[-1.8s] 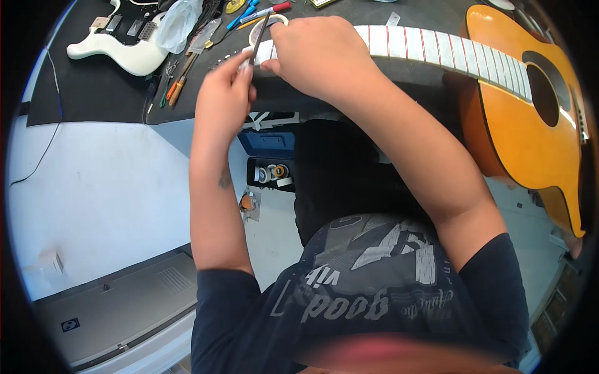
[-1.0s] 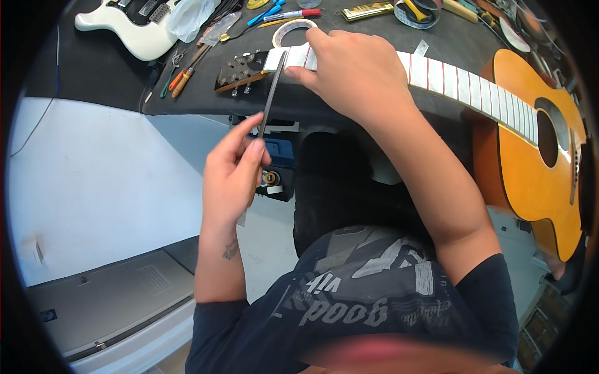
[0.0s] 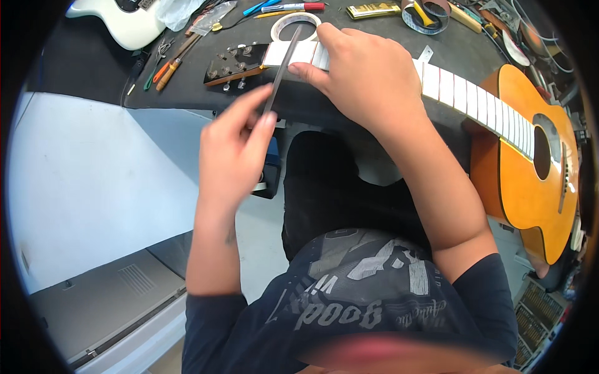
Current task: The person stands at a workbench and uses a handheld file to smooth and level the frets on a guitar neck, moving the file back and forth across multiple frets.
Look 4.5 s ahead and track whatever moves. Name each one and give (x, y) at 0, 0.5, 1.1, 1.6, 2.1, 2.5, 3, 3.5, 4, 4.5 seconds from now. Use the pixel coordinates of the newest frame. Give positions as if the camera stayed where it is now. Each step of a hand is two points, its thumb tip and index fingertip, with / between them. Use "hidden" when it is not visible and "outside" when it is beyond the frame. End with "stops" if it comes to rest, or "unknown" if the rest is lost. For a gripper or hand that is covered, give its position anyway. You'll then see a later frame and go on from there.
slim metal hand file: (279, 79) (282, 69) (284, 68) (282, 82) (277, 96) (283, 69) (283, 80) (275, 104) (271, 116) (270, 108)
left hand: (270, 118)/(267, 89) (273, 94)/(272, 66) (275, 102)/(273, 75) (273, 120)/(272, 91) (267, 139)/(266, 111) (276, 105)/(272, 80) (275, 122)/(273, 90) (268, 150)/(265, 120) (264, 158)/(260, 129) (261, 159)/(258, 126)

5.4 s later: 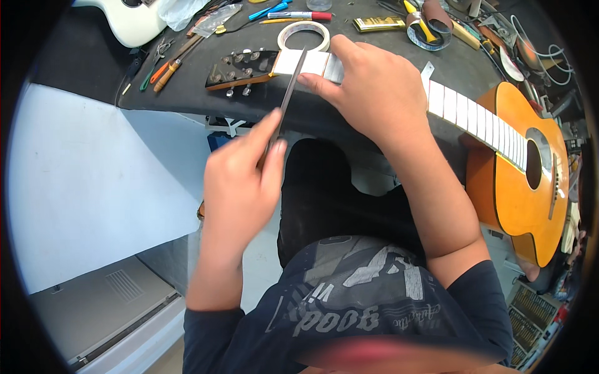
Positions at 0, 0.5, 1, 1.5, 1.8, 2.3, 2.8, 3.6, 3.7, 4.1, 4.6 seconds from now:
slim metal hand file: (286, 98) (295, 88) (299, 68) (299, 65) (278, 133) (279, 120) (298, 68) (286, 99) (301, 60) (296, 72) (288, 122)
left hand: (278, 144)/(277, 114) (285, 126)/(286, 93) (293, 97)/(290, 67) (293, 87)/(291, 59) (263, 187)/(264, 153) (269, 170)/(269, 136) (288, 100)/(290, 76) (277, 134)/(280, 104) (288, 90)/(290, 67) (290, 94)/(288, 75) (278, 173)/(277, 133)

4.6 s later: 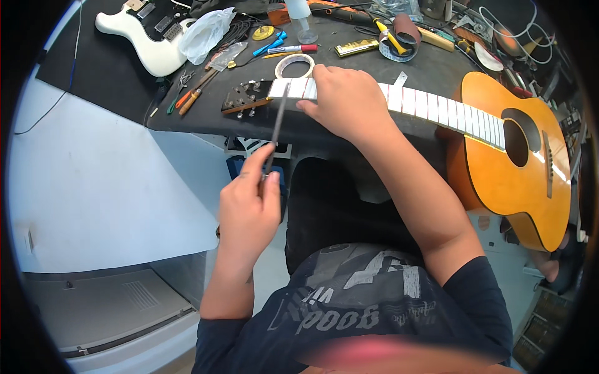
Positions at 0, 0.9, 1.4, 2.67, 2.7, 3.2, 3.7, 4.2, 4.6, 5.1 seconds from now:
slim metal hand file: (276, 134) (298, 86) (298, 92) (300, 85) (299, 87) (297, 96) (298, 109) (295, 120) (290, 140) (298, 121)
left hand: (271, 172)/(269, 142) (292, 101)/(290, 82) (291, 112)/(289, 94) (292, 111)/(291, 93) (294, 103)/(294, 85) (292, 116)/(292, 96) (292, 131)/(291, 113) (288, 149)/(288, 122) (278, 171)/(278, 144) (288, 152)/(291, 129)

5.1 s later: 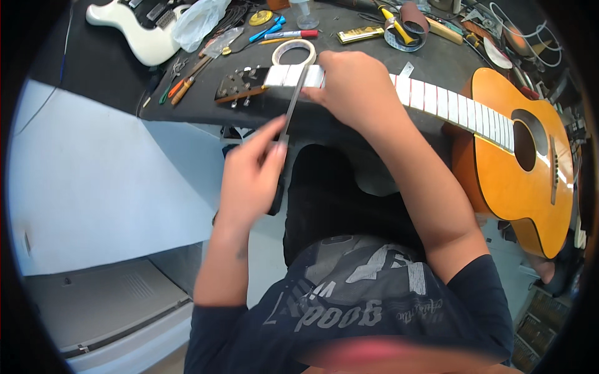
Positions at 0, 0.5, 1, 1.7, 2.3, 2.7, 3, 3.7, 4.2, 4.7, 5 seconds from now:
slim metal hand file: (290, 112) (282, 127) (280, 136) (293, 78) (290, 102) (291, 89) (292, 80) (284, 126) (280, 135) (276, 146) (281, 138)
left hand: (280, 146)/(283, 121) (272, 167)/(273, 139) (271, 179)/(271, 150) (286, 98)/(286, 77) (282, 141)/(282, 114) (285, 118)/(284, 92) (287, 113)/(285, 91) (280, 166)/(277, 137) (275, 178)/(273, 148) (268, 191)/(268, 161) (275, 183)/(273, 150)

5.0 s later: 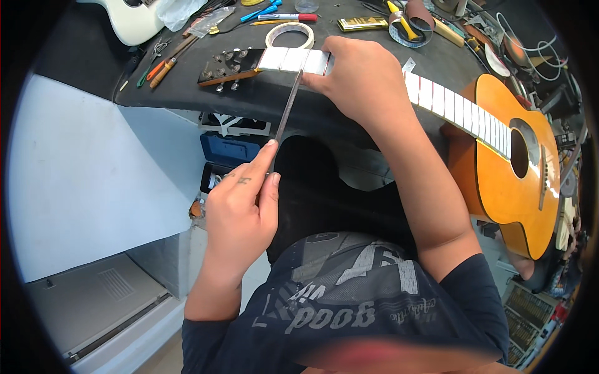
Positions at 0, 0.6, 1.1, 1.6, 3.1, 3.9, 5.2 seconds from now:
slim metal hand file: (282, 126) (284, 114) (287, 103) (272, 129) (285, 124) (297, 87) (298, 80)
left hand: (271, 175)/(273, 139) (276, 159)/(277, 125) (279, 148)/(281, 114) (264, 180)/(263, 145) (272, 177)/(271, 139) (287, 119)/(291, 89) (291, 101)/(293, 75)

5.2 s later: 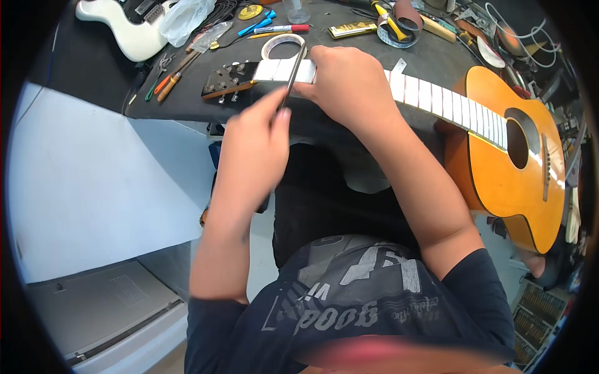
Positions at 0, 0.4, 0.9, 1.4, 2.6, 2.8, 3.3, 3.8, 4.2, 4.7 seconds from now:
slim metal hand file: (289, 89) (252, 117) (274, 66) (271, 68) (290, 132) (297, 128) (295, 123) (285, 118) (287, 123) (291, 107)
left hand: (283, 109)/(285, 85) (247, 153)/(246, 129) (263, 87)/(262, 72) (262, 91)/(264, 77) (284, 176)/(282, 147) (288, 171)/(287, 138) (294, 152)/(292, 125) (280, 164)/(278, 132) (281, 167)/(280, 136) (283, 143)/(283, 110)
right hand: (298, 84)/(324, 69) (290, 87)/(319, 70) (286, 83)/(321, 65) (286, 84)/(319, 64) (342, 70)/(355, 35) (372, 106)/(366, 63) (364, 95)/(371, 73) stops

